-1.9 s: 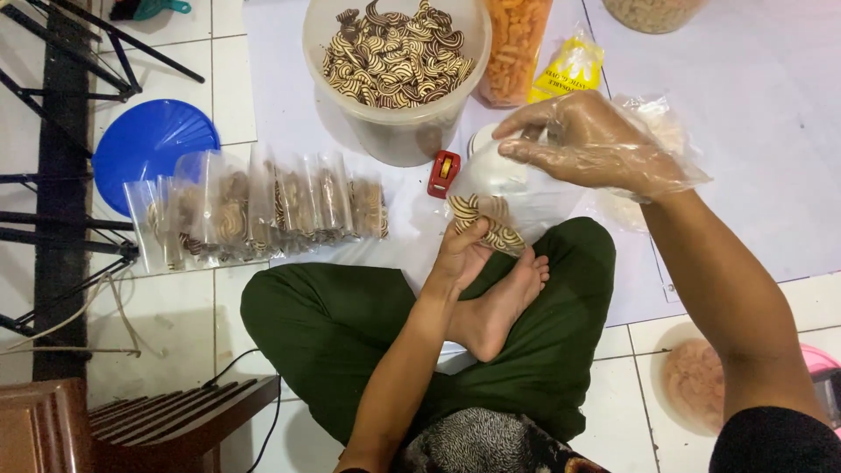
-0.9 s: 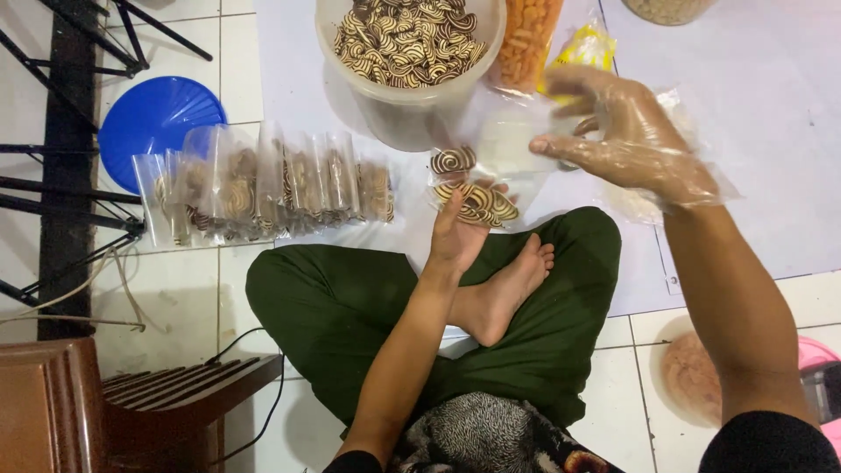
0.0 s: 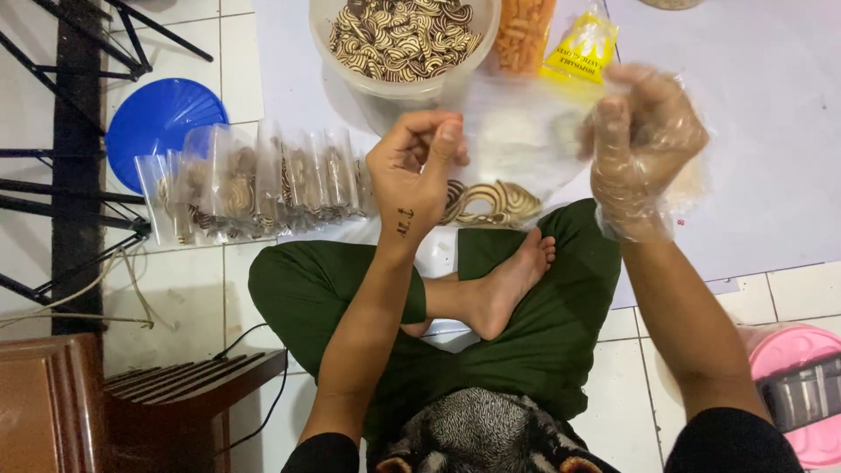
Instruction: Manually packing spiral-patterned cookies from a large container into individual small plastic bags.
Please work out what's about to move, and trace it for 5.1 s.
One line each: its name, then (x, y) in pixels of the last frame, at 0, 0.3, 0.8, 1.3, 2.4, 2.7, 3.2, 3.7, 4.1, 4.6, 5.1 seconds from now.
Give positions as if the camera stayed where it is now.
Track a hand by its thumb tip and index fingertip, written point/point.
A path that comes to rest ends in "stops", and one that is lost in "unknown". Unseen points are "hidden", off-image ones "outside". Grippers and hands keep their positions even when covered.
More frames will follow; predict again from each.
clear plastic bag of spiral cookies: (497, 181) (484, 166) (478, 177) (527, 159) (531, 219) (520, 152) (498, 118) stops
left hand: (454, 133)/(454, 119) (416, 124)/(417, 108) (412, 109)/(424, 102) (502, 106)/(510, 88) (513, 191)/(516, 187) (495, 131)/(499, 132) (481, 143)/(487, 145) (478, 153)/(485, 153) (489, 187)/(485, 151) (474, 228)/(468, 219) (491, 236)/(497, 218)
right hand: (603, 104)/(612, 71) (540, 147)/(523, 148) (542, 165)/(522, 172) (460, 218)/(456, 188) (582, 214)/(579, 205) (557, 131)/(559, 137) (544, 148)/(540, 146) (539, 163)/(537, 161) (544, 162)/(540, 160) (547, 161)/(546, 160) (540, 165)/(548, 172)

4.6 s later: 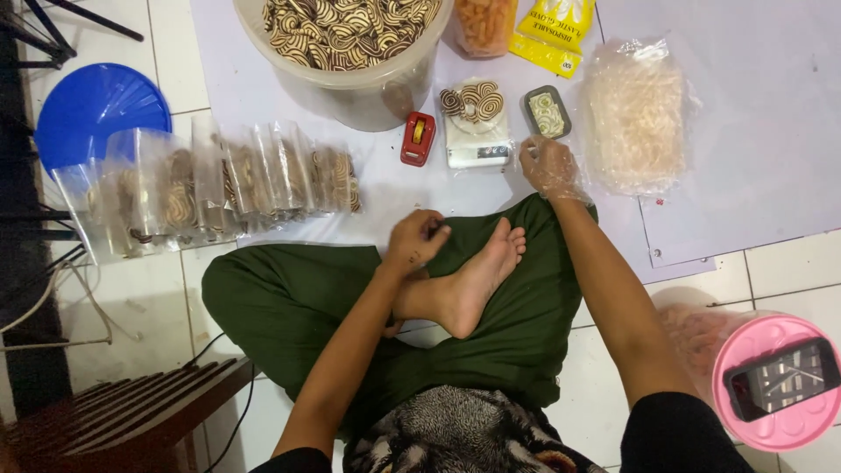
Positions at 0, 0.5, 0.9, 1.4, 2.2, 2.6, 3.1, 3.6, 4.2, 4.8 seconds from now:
clear plastic bag of spiral cookies: (472, 106) (472, 106) (472, 106) (539, 169) (438, 265) (422, 246) (480, 231) (440, 251) (440, 249) (438, 232)
left hand: (446, 230)/(441, 219) (463, 240)/(470, 219) (462, 265)/(465, 250) (402, 235)/(419, 228) (397, 228)/(402, 218) (375, 222)/(378, 215) (400, 222)/(372, 205) (439, 234)/(442, 250) (424, 230)/(412, 244) (405, 229)/(405, 215)
right hand: (523, 152)/(523, 150) (517, 156)/(526, 161) (517, 164)/(519, 167) (560, 131)/(541, 139) (551, 153)/(500, 170) (493, 245)/(479, 223) (469, 252)/(472, 252) (440, 275)/(472, 269) (454, 239)/(456, 237) (478, 214)/(477, 190)

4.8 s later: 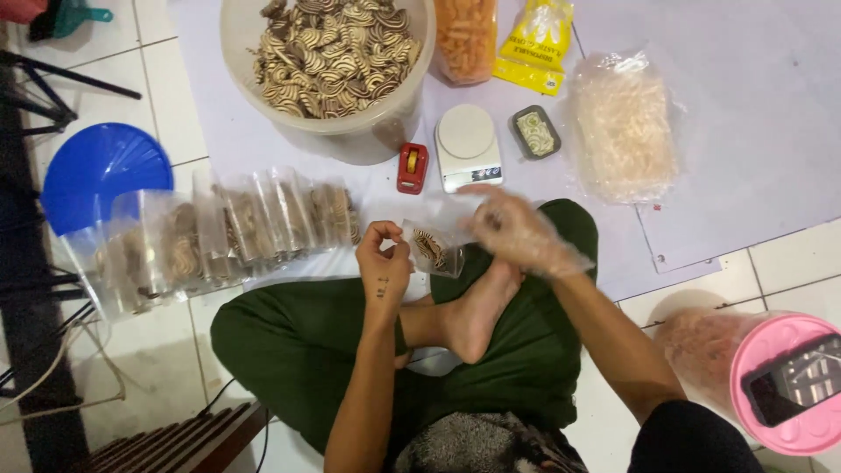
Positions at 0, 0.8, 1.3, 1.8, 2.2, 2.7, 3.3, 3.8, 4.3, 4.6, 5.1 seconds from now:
clear plastic bag of spiral cookies: (434, 247) (424, 233) (422, 231) (421, 235) (420, 227) (447, 229) (450, 241) (433, 242) (424, 230) (414, 228) (389, 248)
small white and green sachet: hidden hidden hidden hidden (543, 113) (456, 222) (439, 231) (420, 241) (425, 254) (418, 246) (397, 272)
left hand: (401, 248)/(399, 234) (405, 234)/(402, 223) (404, 232)/(403, 221) (403, 235)/(402, 225) (406, 231)/(405, 221) (431, 224)/(431, 206) (443, 239)/(441, 211) (394, 260)/(396, 214) (436, 250)/(409, 204) (431, 258)/(394, 206) (414, 273)/(379, 226)
right hand: (470, 227)/(466, 203) (539, 130)/(539, 131) (543, 121)/(542, 117) (543, 124)/(540, 119) (545, 115)/(547, 114) (471, 216)/(469, 215) (457, 252)/(435, 210) (447, 234)/(440, 226) (438, 241)/(430, 232) (431, 233)/(422, 222) (397, 280)/(387, 267)

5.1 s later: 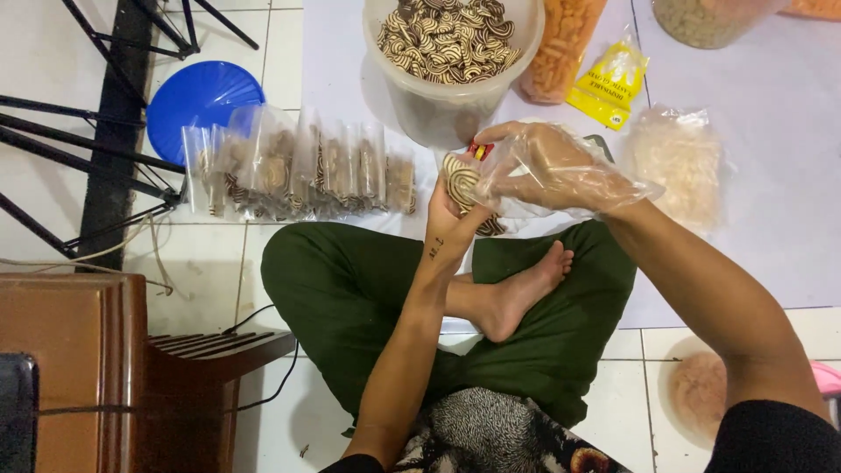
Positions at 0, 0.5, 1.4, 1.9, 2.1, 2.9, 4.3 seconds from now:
clear plastic bag of spiral cookies: (473, 188) (474, 194) (479, 198) (478, 183) (499, 177) (509, 178) (512, 168)
small white and green sachet: (488, 194) (464, 211) (472, 205) (475, 201) hidden hidden hidden
left hand: (500, 203)/(474, 163) (491, 225)/(473, 175) (453, 198)/(457, 173) (454, 188)/(455, 163) (448, 193)/(457, 169) (475, 144)/(475, 123) (478, 157)/(484, 133)
right hand: (497, 189)/(488, 181) (539, 174)/(513, 166) (572, 187)/(562, 161) (546, 161)/(556, 99) (563, 136)/(538, 140) (557, 141)/(533, 150) (561, 170)/(562, 134)

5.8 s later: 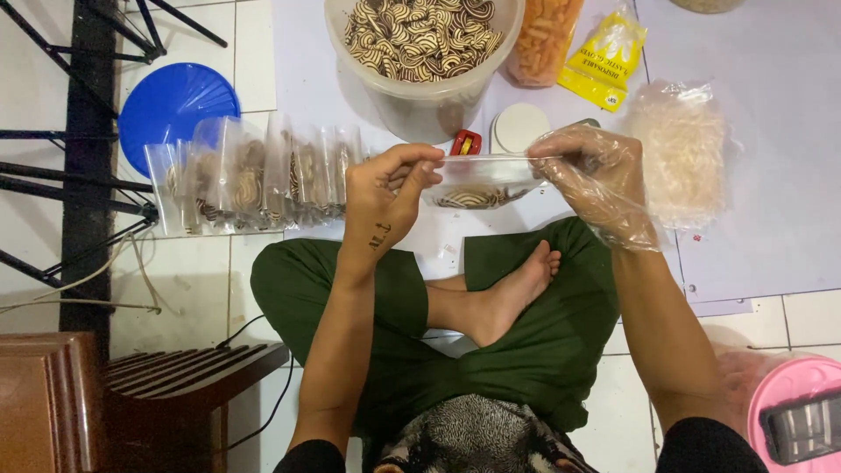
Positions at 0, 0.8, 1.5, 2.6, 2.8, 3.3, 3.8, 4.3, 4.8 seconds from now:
left hand: (429, 161)/(441, 154) (438, 161)/(438, 140) (435, 163)/(440, 149) (450, 166)/(449, 145) (446, 157)/(452, 141) (481, 182)/(480, 152) (445, 162)/(464, 153) (435, 166)/(452, 170) (451, 168)/(452, 151)
right hand: (537, 162)/(536, 152) (534, 169)/(535, 140) (535, 175)/(534, 160) (539, 177)/(540, 156) (540, 172)/(536, 151) (528, 173)/(532, 166) (539, 166)/(541, 158) (539, 178)/(538, 179) (581, 209)/(552, 151)

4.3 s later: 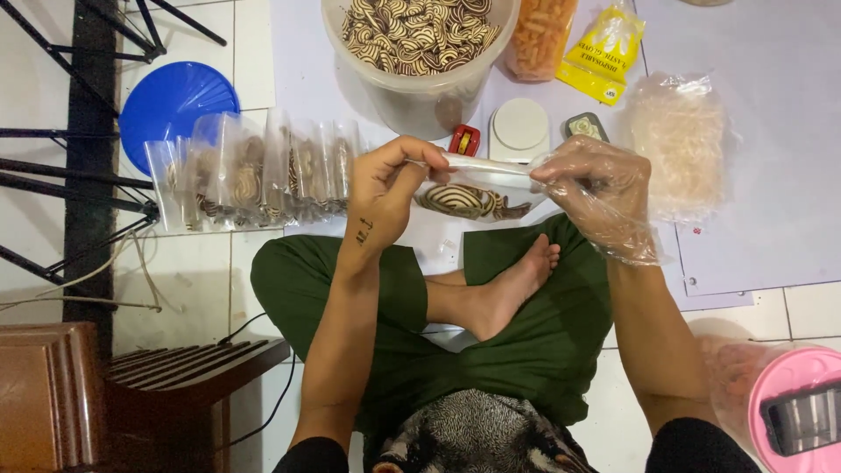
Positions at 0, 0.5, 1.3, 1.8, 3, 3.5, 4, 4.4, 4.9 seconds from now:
clear plastic bag of spiral cookies: (476, 193) (478, 194) (483, 197) (483, 196) (487, 198) (507, 197) (572, 155) (570, 164) (508, 195)
small white and green sachet: hidden hidden hidden (478, 213) (501, 209) (517, 206) (571, 164) hidden hidden
left hand: (431, 162)/(448, 165) (447, 163)/(449, 147) (436, 158)/(442, 150) (433, 158)/(442, 147) (474, 171)/(479, 138) (469, 152)/(477, 155) (478, 205)/(473, 193) (515, 233)/(521, 222) (440, 162)/(436, 166)
right hand: (536, 172)/(535, 173) (577, 203)/(548, 145) (530, 176)/(535, 158) (539, 172)/(542, 161) (502, 176)/(491, 170) (525, 167)/(520, 168) (592, 140)/(590, 135) (593, 143)/(589, 144) (504, 165)/(510, 184)

